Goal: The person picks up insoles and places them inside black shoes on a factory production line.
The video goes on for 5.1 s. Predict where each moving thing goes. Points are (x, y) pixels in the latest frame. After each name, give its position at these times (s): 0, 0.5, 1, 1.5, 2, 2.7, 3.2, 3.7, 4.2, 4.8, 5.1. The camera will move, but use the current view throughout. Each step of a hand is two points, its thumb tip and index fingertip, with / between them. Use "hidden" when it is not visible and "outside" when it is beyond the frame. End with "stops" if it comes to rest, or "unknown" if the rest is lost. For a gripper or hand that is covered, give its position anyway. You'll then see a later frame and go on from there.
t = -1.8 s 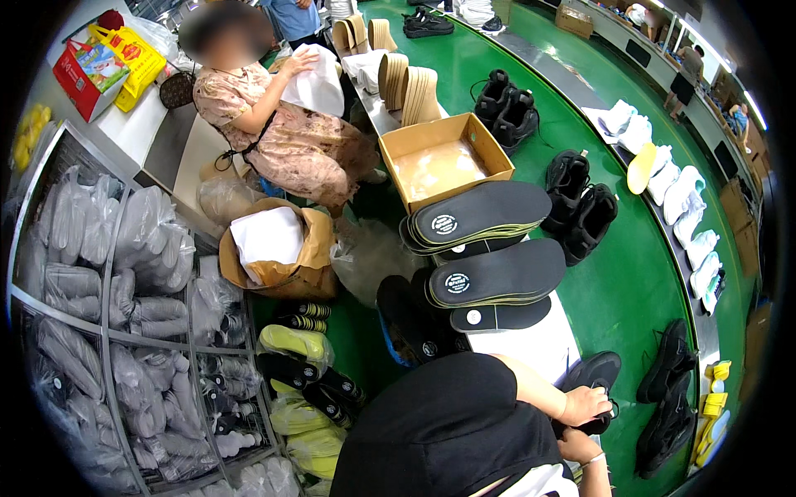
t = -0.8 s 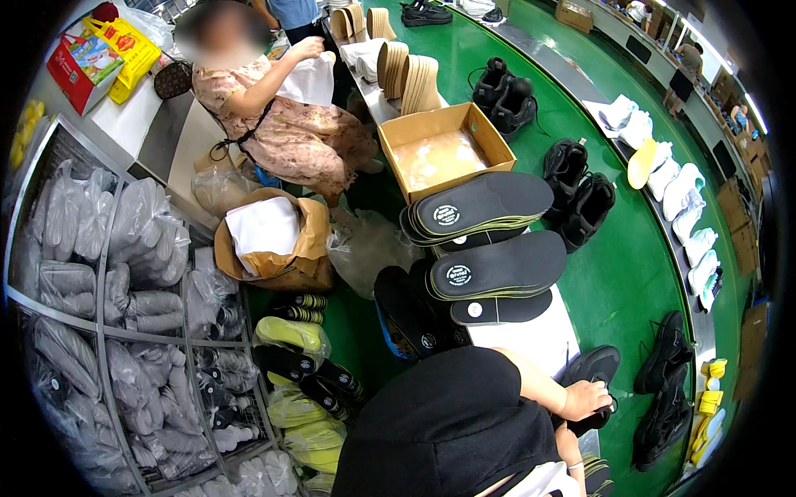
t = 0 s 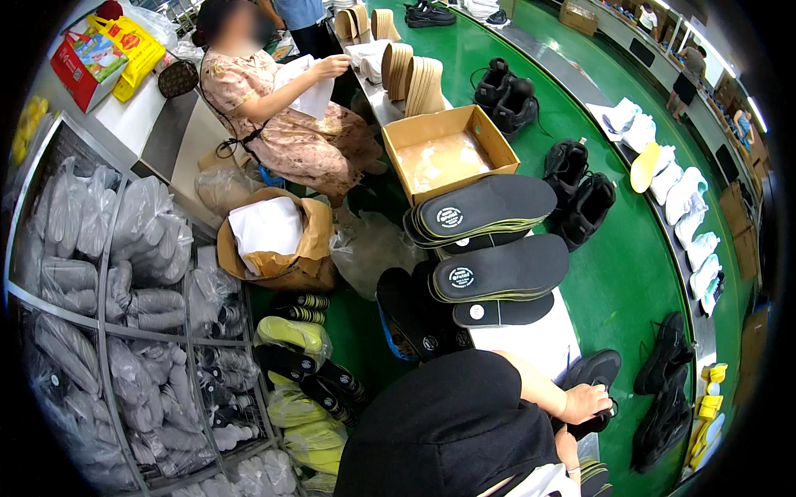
black sneaker: (588, 388) (573, 381) (563, 364) (565, 364) (580, 361) (585, 354) stops
black sneaker: (663, 354) (663, 354) (663, 354) (661, 350) (604, 413) (586, 422) (587, 424) (586, 425) (585, 432) (581, 453) (581, 453)
black insole with yellow-green underside: hidden hidden hidden hidden hidden hidden hidden outside outside (636, 446) (632, 446)
left hand: (591, 419)/(606, 406) (600, 390)/(608, 390) (581, 368)/(595, 357) (575, 373)/(597, 361) (606, 376)/(628, 364) (614, 408)/(610, 405) (612, 409)/(608, 407) (603, 415)/(609, 407) (606, 421)/(604, 416) (627, 440)/(624, 438) (614, 448)/(619, 441)
right hand: (548, 434)/(566, 424) (548, 416)/(557, 412) (633, 401)/(649, 394) (639, 387)/(648, 382) (549, 457)/(562, 455) (564, 437)/(561, 446) (640, 456)/(631, 455) (631, 395)/(637, 399) outside (575, 475)/(610, 468) (594, 445)/(625, 434)

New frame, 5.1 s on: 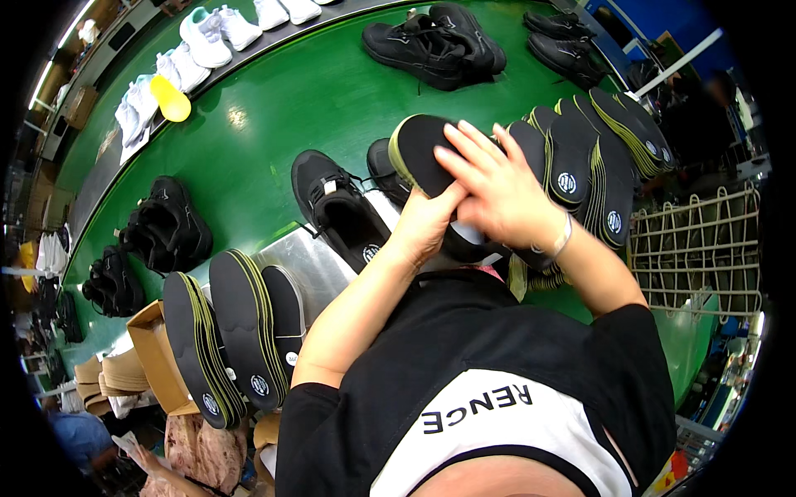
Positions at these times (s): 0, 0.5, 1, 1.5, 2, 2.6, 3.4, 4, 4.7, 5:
black sneaker: (392, 171) (392, 171) (435, 196) (421, 185) (427, 184) (427, 181) (436, 202) (441, 201) (432, 205) (434, 204)
black insole with yellow-green underside: (460, 171) (456, 144) (530, 255) (466, 185) (477, 206) (475, 179) (460, 201) (472, 222) hidden hidden
left hand: (465, 175)/(461, 152) (449, 147)/(453, 131) (445, 160)/(440, 151) (446, 156)/(443, 156) (450, 151)/(445, 152) (448, 153)/(442, 152) (433, 166)/(429, 161) stops
right hand: (453, 213)/(446, 155) (488, 191)/(507, 158) (517, 248)/(537, 262) (479, 209)/(485, 194) (524, 234)/(535, 223) (495, 202)/(494, 196) (478, 229)/(482, 229) (493, 255)/(489, 244) (420, 210)/(413, 199) (436, 221)/(431, 217)

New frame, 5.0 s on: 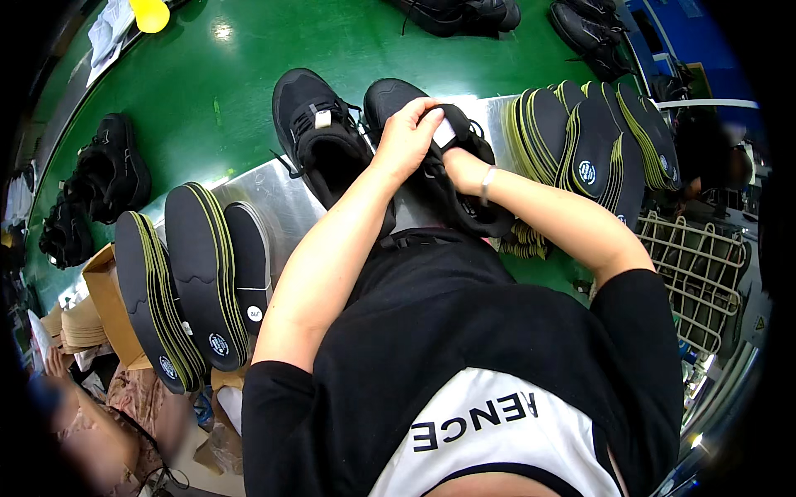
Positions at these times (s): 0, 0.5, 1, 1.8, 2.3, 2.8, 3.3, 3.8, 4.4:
black sneaker: (323, 139) (323, 139) (302, 107) (189, 86) stops
black sneaker: (434, 153) (439, 150) (375, 114) (253, 59) stops
black sneaker: (429, 14) (429, 14) (429, 14) outside (393, 55) (412, 127) (419, 138) (428, 140) (417, 141)
left hand: (442, 113)/(443, 107) (424, 139)/(408, 131) (351, 129)/(323, 137) (355, 149)/(344, 128) (356, 155)/(347, 141) (438, 182)/(445, 165) (439, 143)/(418, 83) (432, 140)/(429, 111) (417, 89)/(415, 91)
right hand: (434, 172)/(428, 167) (466, 224)/(464, 203) (366, 203)/(368, 180) (446, 20)/outside (420, 111)/(428, 95) (441, 220)/(446, 203) (434, 183)/(446, 181) (437, 85)/(438, 57) (442, 84)/(430, 100)

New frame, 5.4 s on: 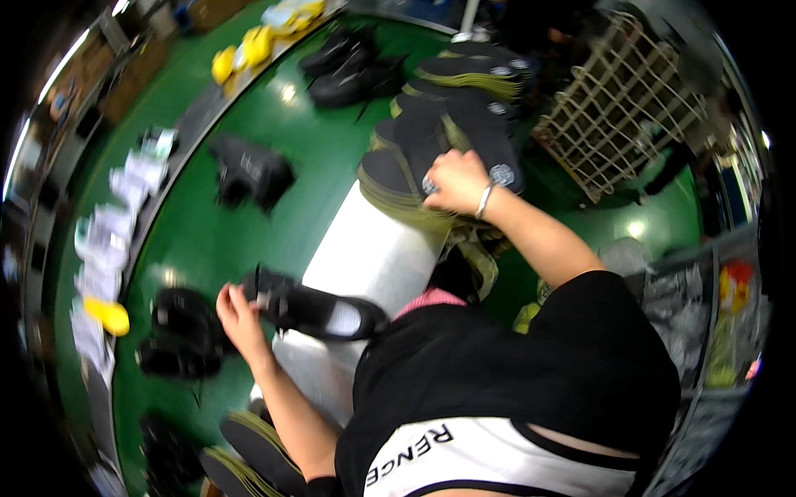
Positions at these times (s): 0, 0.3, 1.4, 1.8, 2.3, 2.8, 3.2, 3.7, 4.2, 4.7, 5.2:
black sneaker: (316, 311) (299, 309) (299, 309) (299, 309) (303, 312) (312, 298) (313, 292) (309, 291) (309, 290) (309, 303) (312, 307)
black insole with yellow-green underside: (420, 152) (416, 148) (273, 246) (256, 273) (326, 281) (328, 314) (334, 314) (331, 308) (334, 310) (338, 312) (341, 314)
left hand: (233, 289)/(229, 284) (221, 291)/(202, 286) (340, 260)/(302, 243) (280, 285)/(236, 248) (299, 298)/(256, 290) (277, 288)/(270, 286) (287, 285)/(280, 286) (285, 282)/(278, 282) (287, 279)/(280, 279) (287, 294)/(280, 291) (280, 301)/(273, 299)
right hand: (432, 203)/(438, 185) (420, 202)/(424, 198) (329, 241)/(316, 213) (324, 265)/(307, 244) (373, 266)/(373, 255) (366, 301)/(373, 289) (359, 318)/(339, 294) (345, 298)/(350, 288) (347, 285)/(345, 283) (346, 297)/(345, 295) (384, 320)/(377, 309)

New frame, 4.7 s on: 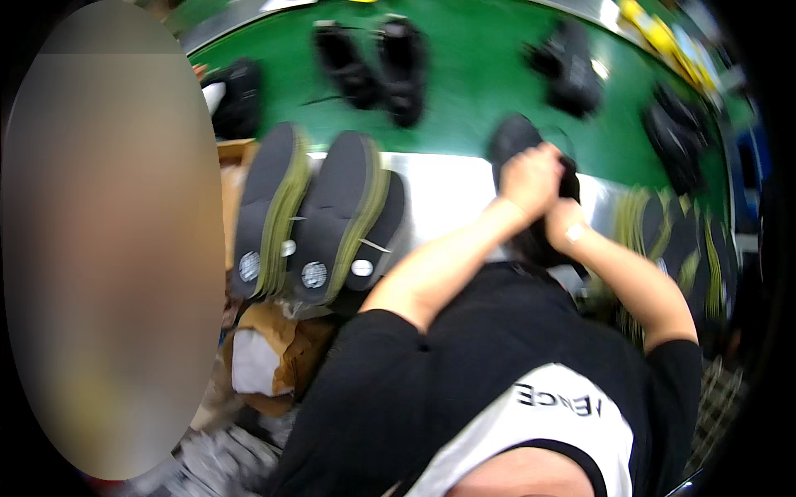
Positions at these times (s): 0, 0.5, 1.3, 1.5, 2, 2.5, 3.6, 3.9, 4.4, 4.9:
black sneaker: (535, 186) (535, 191) (490, 163) (490, 158) (490, 159) (491, 159) (492, 153) stops
black sneaker: (568, 68) (568, 68) (568, 68) (568, 68) (564, 56) (582, 141) (631, 223) (607, 214) (596, 215) (583, 209)
black insole with yellow-green underside: (550, 222) (544, 226) (496, 201) (493, 200) (493, 207) (494, 202) hidden hidden (519, 200) (519, 200)
left hand: (556, 167)/(553, 157) (553, 163)/(548, 153) (501, 132)/(497, 116) (495, 150)/(479, 118) (488, 169)/(481, 138) (489, 157)/(480, 129) (565, 214)/(563, 214) (582, 182)/(578, 144) (587, 208)/(593, 181) (585, 167)/(578, 153)
right hand: (552, 222)/(549, 220) (554, 270)/(554, 258) (567, 152)/(564, 142) (567, 132)/(564, 114) (551, 109)/(547, 97) (588, 203)/(592, 184) (616, 223)/(602, 236) (645, 204)/(624, 213) (593, 135)/(594, 127) (600, 175)/(587, 177)

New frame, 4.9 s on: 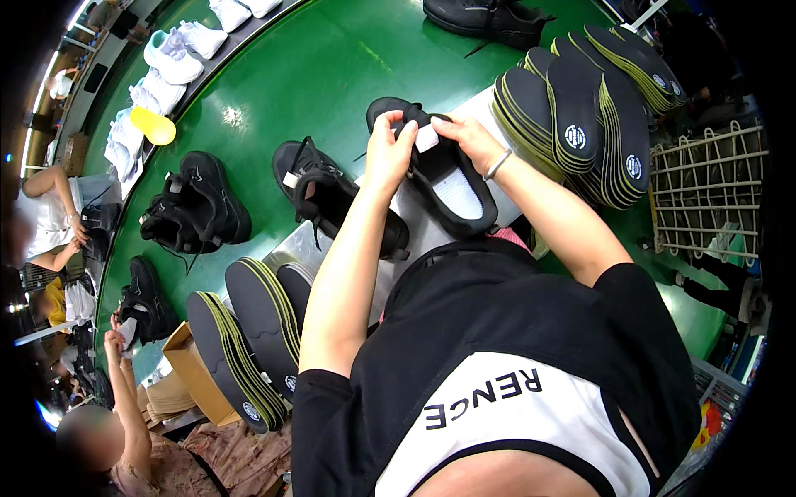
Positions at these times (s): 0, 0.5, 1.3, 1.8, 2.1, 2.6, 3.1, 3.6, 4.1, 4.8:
black sneaker: (435, 168) (434, 170) (435, 167) (387, 141) (387, 141) (387, 141) (429, 170) stops
black insole with yellow-green underside: (628, 134) (628, 134) (617, 139) (455, 118) (478, 159) (427, 117) (541, 174) (463, 179) (473, 183) (449, 172)
left hand: (415, 124)/(402, 115) (413, 126)/(402, 116) (398, 133)/(381, 120) (460, 127)/(451, 100) (470, 147)/(454, 111) (452, 144)/(441, 102) (451, 160)/(423, 117) (433, 136)/(423, 129) stops
right hand: (432, 118)/(426, 128) (434, 120)/(428, 128) (609, 127)/(634, 119) (498, 196)/(507, 126) (460, 114)/(469, 70) (472, 175)/(485, 147) (552, 176)/(552, 196) (469, 198)/(481, 187) (499, 209)/(509, 201) (472, 192)/(471, 186)

